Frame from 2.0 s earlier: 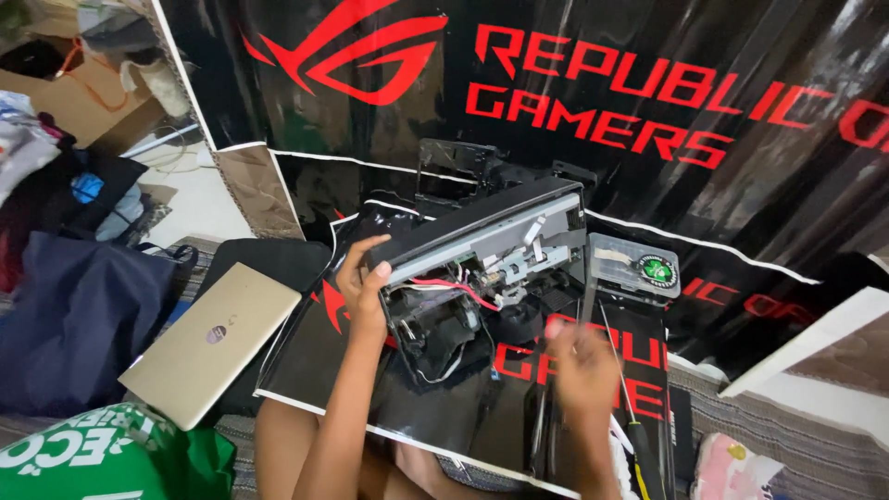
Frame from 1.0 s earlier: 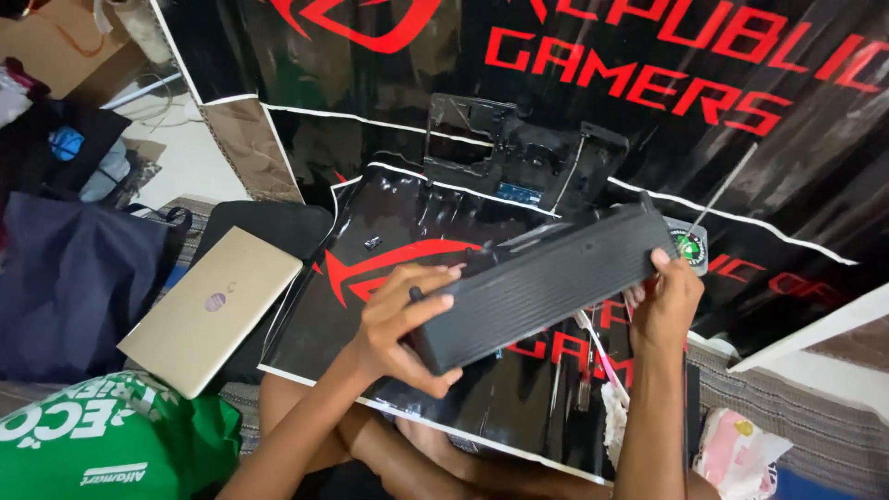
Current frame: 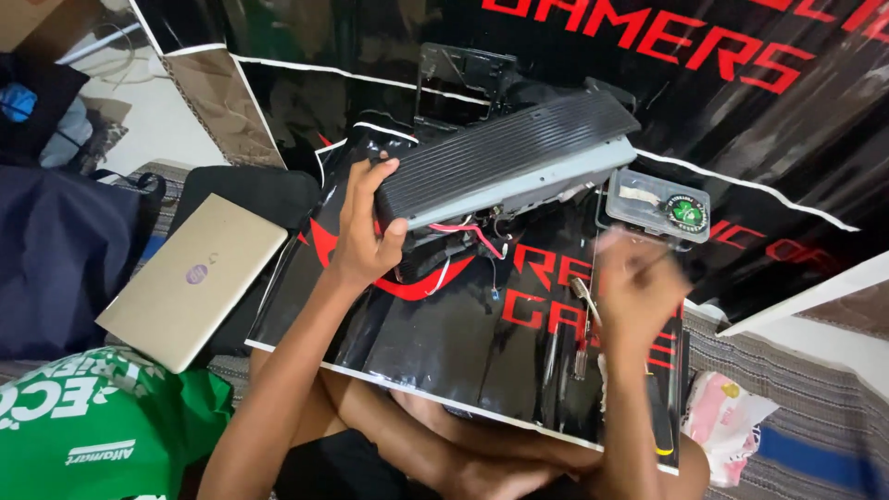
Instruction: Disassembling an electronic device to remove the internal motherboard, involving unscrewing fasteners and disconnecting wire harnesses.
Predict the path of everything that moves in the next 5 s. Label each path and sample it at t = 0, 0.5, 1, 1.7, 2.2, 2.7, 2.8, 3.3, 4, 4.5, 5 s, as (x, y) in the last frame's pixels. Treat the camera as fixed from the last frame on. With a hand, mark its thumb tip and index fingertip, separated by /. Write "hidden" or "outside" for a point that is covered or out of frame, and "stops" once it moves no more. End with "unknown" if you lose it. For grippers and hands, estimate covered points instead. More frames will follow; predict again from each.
black projector chassis: (493, 187) (485, 190) (484, 196) (489, 188) (495, 186) (485, 191) (484, 183) (466, 177) (466, 183) (462, 182) (430, 186)
green circuit board in metal tray: (528, 187) (512, 189) (506, 195) (512, 192) (518, 188) (510, 189) (507, 178) (467, 126) (466, 140) (470, 148) (423, 171)
metal tweezers: (521, 325) (440, 393) (454, 477) (354, 406) (365, 395) (514, 454) (543, 410) (660, 232) (661, 289) (633, 304) (638, 312)
left hand: (401, 218)/(394, 161) (389, 213)/(389, 156) (386, 212)/(386, 155) (390, 201)/(390, 149) (395, 201)/(395, 147) (377, 200)/(384, 147) (366, 183)/(380, 134) (340, 109)/(373, 99) (335, 124)/(360, 108) (355, 138)/(361, 115) (332, 160)/(340, 127)
right hand: (584, 238)/(587, 243) (425, 391)/(425, 375) (468, 449)/(464, 456) (401, 416)/(400, 412) (402, 401)/(400, 405) (528, 491)/(518, 482) (608, 429)/(599, 427) (644, 268)/(645, 261) (672, 319)/(668, 318) (652, 355)/(652, 338) (681, 247)/(720, 198)

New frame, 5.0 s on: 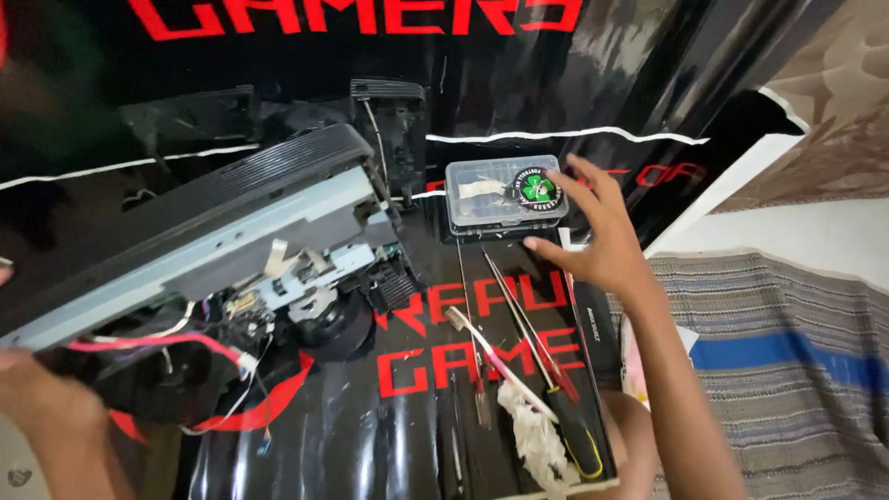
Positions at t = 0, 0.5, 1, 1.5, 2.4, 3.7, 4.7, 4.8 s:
black projector chassis: (215, 285) (208, 285) (211, 285) (236, 307) (218, 300) (253, 317) (255, 328) (259, 330)
green circuit board in metal tray: (195, 271) (201, 285) (209, 271) (180, 279) (154, 271) (204, 245) (198, 242) (199, 237)
left hand: (13, 338)/(11, 282) (46, 318)/(57, 274) (9, 340)/(17, 271) (30, 326)/(4, 270) outside outside/(38, 241) (44, 334)/outside (66, 341)/(12, 304)
right hand: (532, 243)/(548, 177) (521, 230)/(541, 154) (526, 242)/(538, 152) (191, 326)/(159, 302) (201, 283)/(152, 258) (272, 246)/(240, 221) (232, 237)/(207, 214) (233, 233)/(211, 210)

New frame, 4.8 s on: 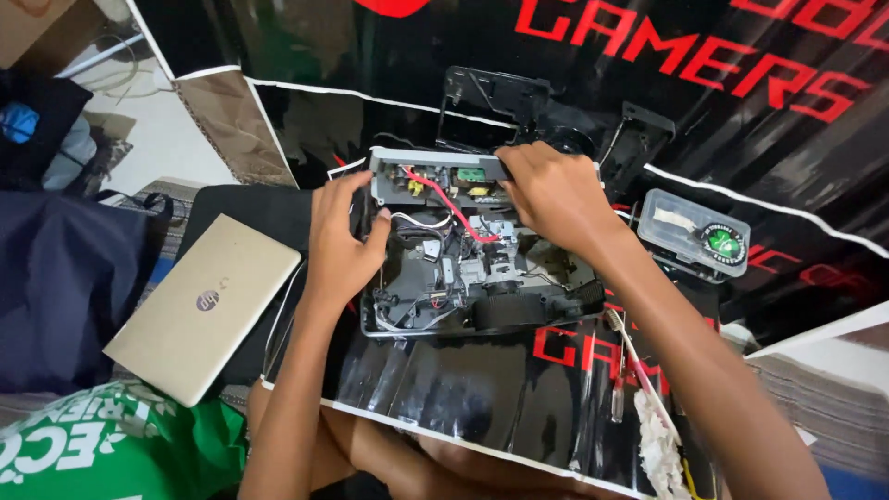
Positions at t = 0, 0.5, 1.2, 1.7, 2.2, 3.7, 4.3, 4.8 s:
black projector chassis: (475, 264) (479, 265) (489, 277) stops
green circuit board in metal tray: (483, 176) (497, 177) (505, 184) (501, 189) (505, 190) (508, 200) stops
left hand: (382, 213)/(373, 174) (414, 206)/(384, 139) (437, 152)/(418, 158) (438, 155)/(403, 166) (453, 197)/(446, 197) (455, 190)/(457, 196) (450, 195)/(453, 198) (453, 197)/(458, 200)
right hand: (509, 182)/(502, 160) (515, 180)/(506, 159) (524, 186)/(518, 165) (516, 193)/(514, 162) (514, 197)/(513, 171) (515, 202)/(517, 182) (515, 208)/(517, 183) (518, 209)/(516, 182)

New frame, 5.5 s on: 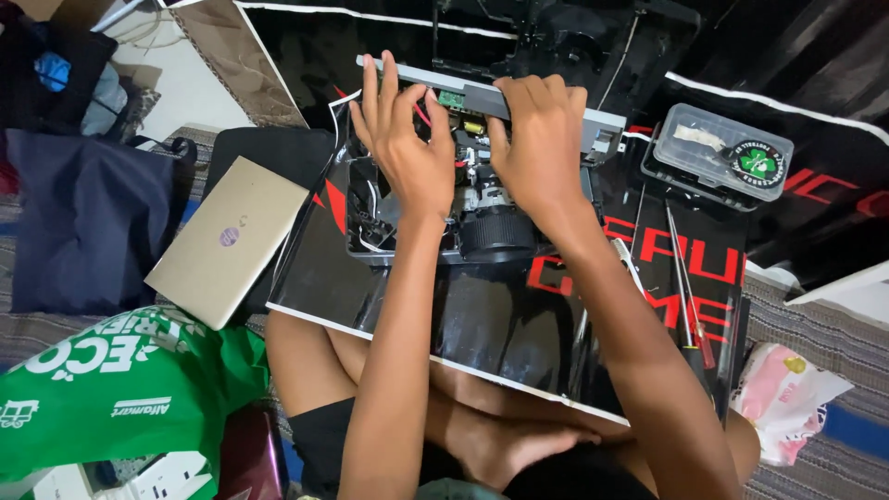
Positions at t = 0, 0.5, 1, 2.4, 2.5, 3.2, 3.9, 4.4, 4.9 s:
green circuit board in metal tray: (486, 111) (487, 110) (489, 110) (466, 45) (464, 49) (459, 62) (458, 73) (458, 75) (462, 88)
left hand: (428, 95)/(435, 93) (423, 109)/(424, 112) (397, 137)/(389, 130) (428, 97)/(407, 79) (431, 94)/(404, 80) (426, 87)/(415, 86) (425, 100)/(412, 95) (426, 117)/(410, 96) (433, 129)/(424, 118)
right hand: (497, 117)/(495, 86) (499, 117)/(496, 84) (495, 111)/(495, 85) (481, 47)/(478, 13) (479, 51)/(473, 18) (473, 65)/(471, 32) (471, 77)/(470, 49) (464, 79)/(466, 54) (468, 92)/(468, 67)

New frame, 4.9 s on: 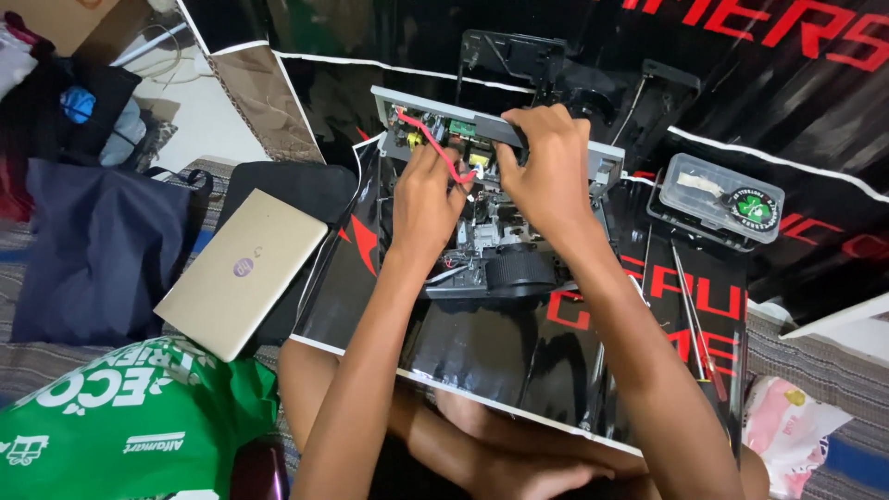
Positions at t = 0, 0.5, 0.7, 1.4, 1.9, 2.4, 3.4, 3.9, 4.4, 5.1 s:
green circuit board in metal tray: (496, 139) (497, 135) (496, 131) (510, 136) (523, 116) (530, 119) (559, 121) (541, 137) (517, 189) (530, 341)
left hand: (464, 173)/(458, 163) (465, 163)/(458, 151) (457, 177)/(459, 150) (459, 169)/(451, 159) (428, 180)/(422, 155) (448, 209)/(439, 187) (344, 121)/(340, 109) (413, 176)/(408, 156) (417, 147)/(437, 132) (407, 302)/(431, 288)
right hand: (501, 142)/(503, 121) (507, 140)/(504, 116) (508, 140)/(506, 116) (516, 138)/(517, 116) (550, 111)/(550, 88) (569, 122)/(570, 91) (594, 121)/(600, 91) (566, 128)/(567, 100) (550, 175)/(538, 145) (710, 358)/(692, 322)

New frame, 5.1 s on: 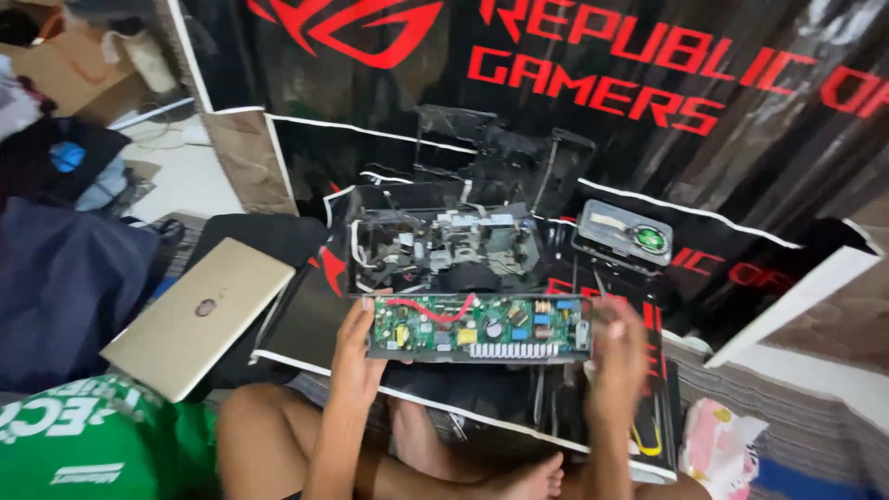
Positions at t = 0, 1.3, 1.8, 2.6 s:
green circuit board in metal tray: (476, 328) (471, 346) (472, 345) (538, 228)
left hand: (371, 299)/(392, 291) (377, 310)/(393, 303) (378, 311)/(396, 300) (414, 242)/(424, 170)
right hand: (615, 324)/(603, 304) (586, 334)/(547, 355) (584, 333)/(550, 354) (688, 270)/(653, 210)

